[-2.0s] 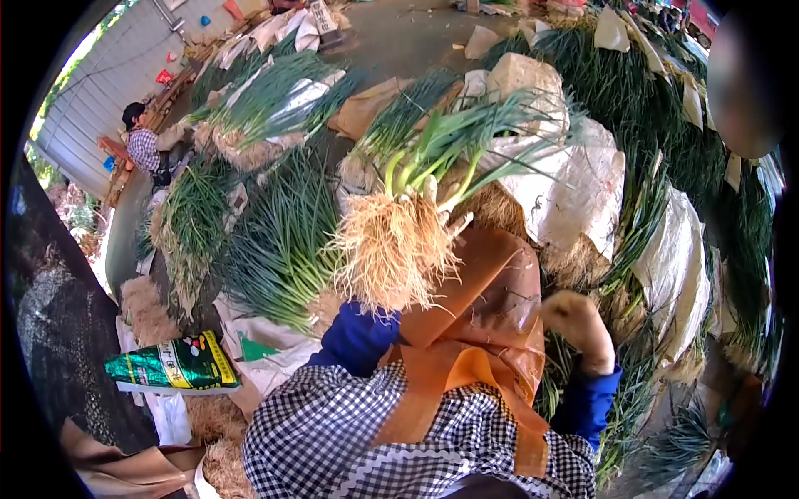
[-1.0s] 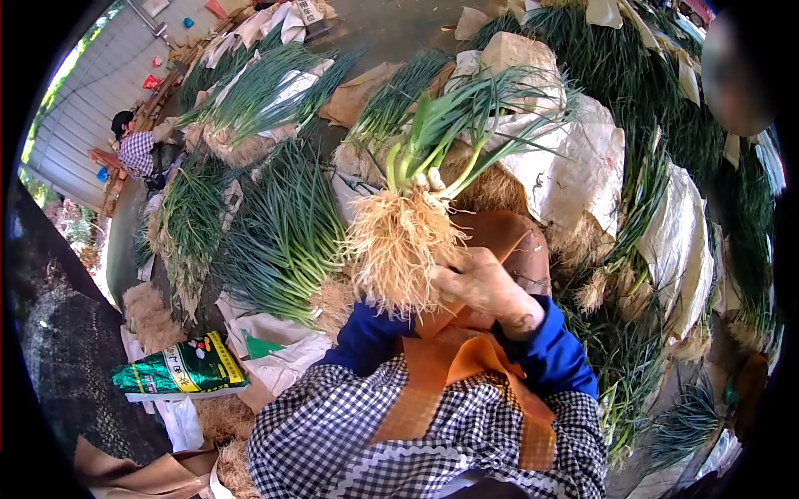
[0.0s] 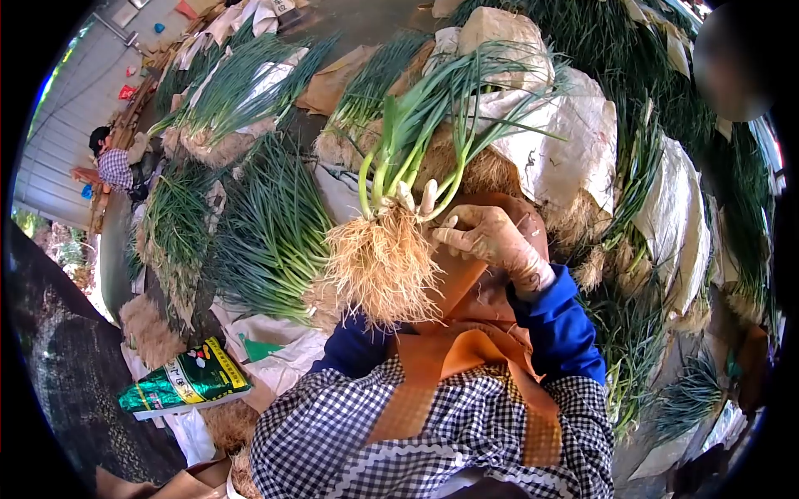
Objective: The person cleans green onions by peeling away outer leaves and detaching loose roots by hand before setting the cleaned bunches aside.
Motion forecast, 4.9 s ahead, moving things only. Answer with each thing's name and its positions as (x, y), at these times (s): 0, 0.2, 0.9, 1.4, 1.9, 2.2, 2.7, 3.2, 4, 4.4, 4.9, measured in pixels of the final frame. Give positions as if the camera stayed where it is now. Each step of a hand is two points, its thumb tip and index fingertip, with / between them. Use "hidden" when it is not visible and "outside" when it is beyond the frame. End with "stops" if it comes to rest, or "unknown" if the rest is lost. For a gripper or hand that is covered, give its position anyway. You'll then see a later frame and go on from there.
large bunch of green onions: (402, 181) (411, 188) (418, 198) (375, 220) (229, 214) (288, 242) (294, 238) (294, 238) (294, 238) hidden hidden
left hand: (377, 224)/(405, 207) (379, 231)/(407, 214) (402, 249)/(422, 231) (373, 319)/(374, 288) (255, 237)/(261, 232) (308, 269)/(317, 267) (238, 263)/(233, 249) (248, 477)/(220, 484) outside (241, 473)/(203, 468) (570, 178)/(587, 126)
right hand: (441, 242)/(445, 236) (447, 245)/(451, 238) (480, 227)/(480, 211) (388, 180)/(357, 191) (261, 165)/(279, 162) (404, 165)/(400, 170) (464, 133)/(453, 132) (474, 200)/(459, 192) (527, 215)/(516, 205) (577, 229)/(565, 205) (664, 244)/(667, 226)

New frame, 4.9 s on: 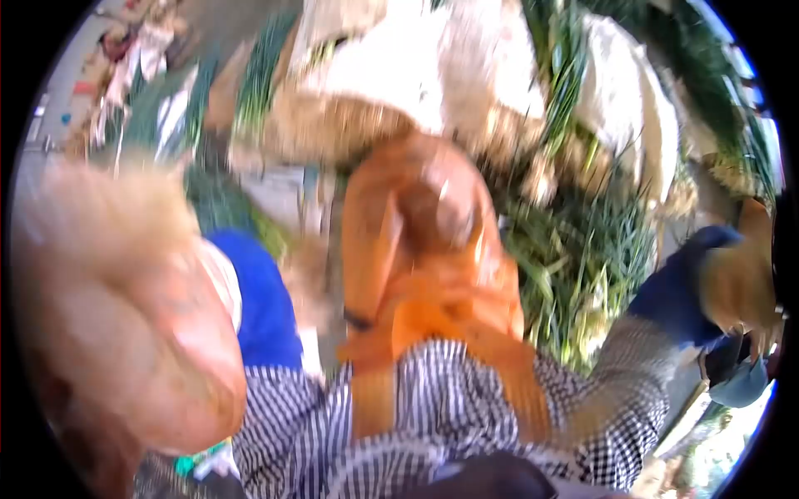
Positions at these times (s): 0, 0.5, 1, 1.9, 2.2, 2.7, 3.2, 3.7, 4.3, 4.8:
small bunch of green onions: (562, 94) (567, 81) (575, 102) (557, 133) (547, 133) (544, 136) (552, 139) (520, 74) (496, 127) (520, 145)
left hand: (120, 358)/(85, 329) (484, 151)/(493, 142) (530, 182)/(531, 172) (524, 192)/(527, 197) (520, 202)/(522, 204) (517, 208)/(517, 197) (517, 207)/(516, 201) (524, 119)/(533, 126) (523, 212)/(523, 206) (526, 211)/(525, 207)
right hand: (603, 146)/(603, 121) (552, 133)/(553, 134) (569, 152)/(563, 149) (555, 219)/(551, 228) (539, 152)/(529, 158) (545, 190)/(549, 202) (522, 183)/(527, 200) (555, 162)/(561, 174) (530, 170)/(533, 181) (571, 197)/(572, 199)

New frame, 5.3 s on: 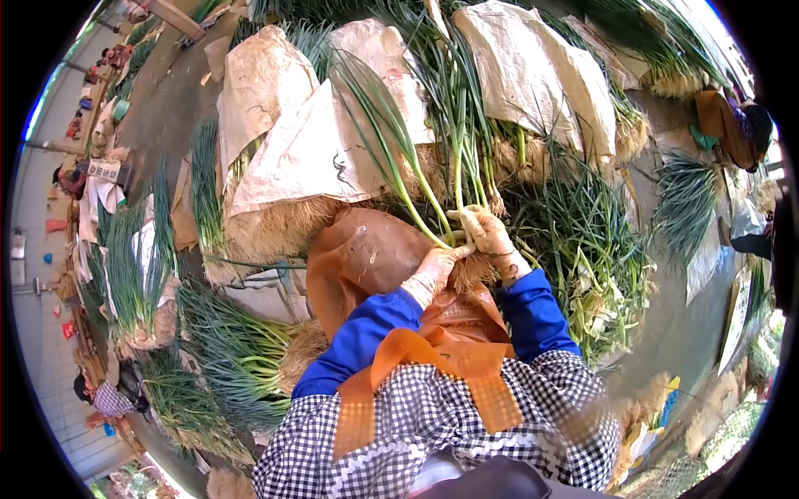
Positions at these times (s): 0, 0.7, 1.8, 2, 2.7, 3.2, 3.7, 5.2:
small bunch of green onions: (437, 185) (436, 185) (439, 180) (439, 181) (314, 143) (400, 180) (404, 183) (421, 183)
left hand: (469, 245)/(468, 236) (463, 246)/(463, 241) (463, 246)/(460, 234) (454, 236)/(458, 229) (353, 260)/(351, 242) (469, 245)/(470, 238) (461, 241)/(457, 236) (457, 236)/(463, 236)
right hand: (468, 210)/(459, 212) (481, 183)/(462, 201) (467, 223)/(478, 230) (472, 248)/(480, 262) (496, 241)/(499, 239) (469, 208)/(456, 208) (473, 232)/(472, 247) (499, 205)/(484, 211)

